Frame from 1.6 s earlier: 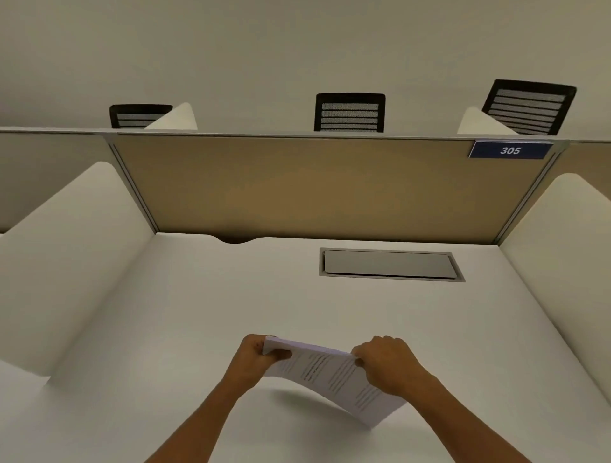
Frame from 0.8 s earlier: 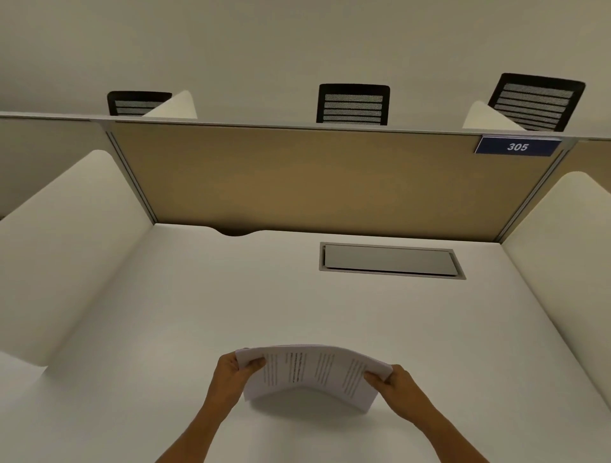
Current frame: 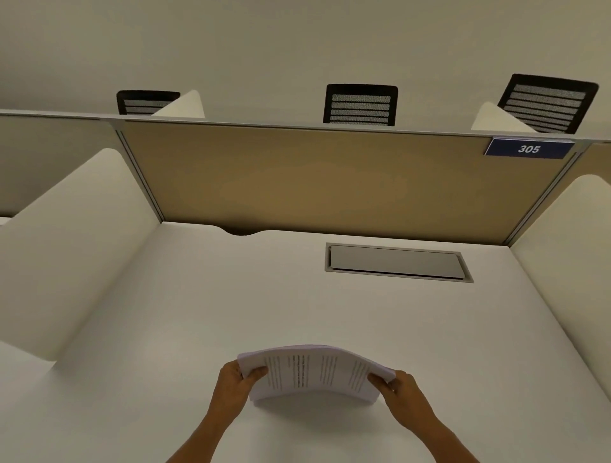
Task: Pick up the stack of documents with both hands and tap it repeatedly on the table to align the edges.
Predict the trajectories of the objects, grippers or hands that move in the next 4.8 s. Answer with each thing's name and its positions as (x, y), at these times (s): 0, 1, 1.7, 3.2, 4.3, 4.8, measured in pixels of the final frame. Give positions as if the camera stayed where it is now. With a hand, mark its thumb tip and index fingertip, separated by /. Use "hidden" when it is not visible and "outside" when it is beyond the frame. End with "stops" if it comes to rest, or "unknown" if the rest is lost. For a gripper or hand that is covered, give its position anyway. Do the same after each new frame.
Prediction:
stack of printed documents: (314, 371) (316, 376) (319, 382) (320, 386) (315, 388) (313, 392)
left hand: (263, 369)/(265, 359) (265, 376)/(266, 367) (264, 389)/(267, 384) (265, 383)/(268, 374) (265, 380)/(273, 375) (262, 384)/(271, 380)
right hand: (374, 375)/(367, 375) (375, 380)/(372, 379) (379, 389)/(373, 388) (379, 380)/(379, 372) (363, 374)/(368, 351) (370, 383)/(349, 361)

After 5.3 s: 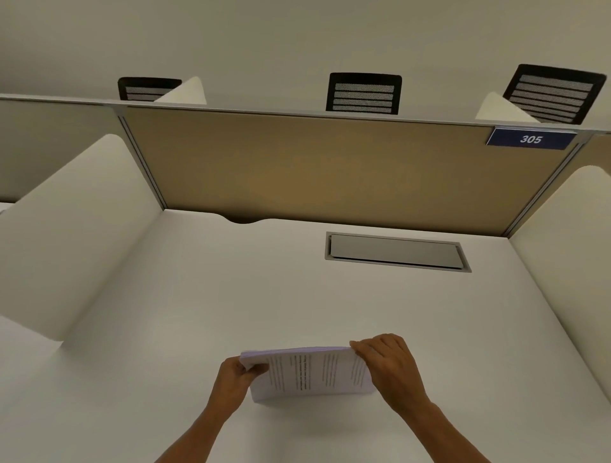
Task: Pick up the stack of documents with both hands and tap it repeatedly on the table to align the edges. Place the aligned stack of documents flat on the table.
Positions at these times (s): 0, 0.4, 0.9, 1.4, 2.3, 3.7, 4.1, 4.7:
stack of printed documents: (312, 372) (317, 372) (318, 373) (318, 371) (320, 375) (289, 364) (250, 341) (190, 305)
left hand: (263, 366)/(270, 360) (263, 366)/(269, 360) (263, 370)/(266, 362) (265, 374)/(268, 365) (265, 383)/(270, 378) (254, 353)/(259, 355) (217, 344)/(220, 346) (160, 304)/(161, 306)
right hand: (360, 366)/(354, 346) (383, 362)/(383, 348) (374, 373)/(371, 364) (374, 381)/(370, 377) (376, 384)/(374, 389) (337, 302)/(335, 309) (308, 325)/(301, 328) (225, 316)/(223, 322)

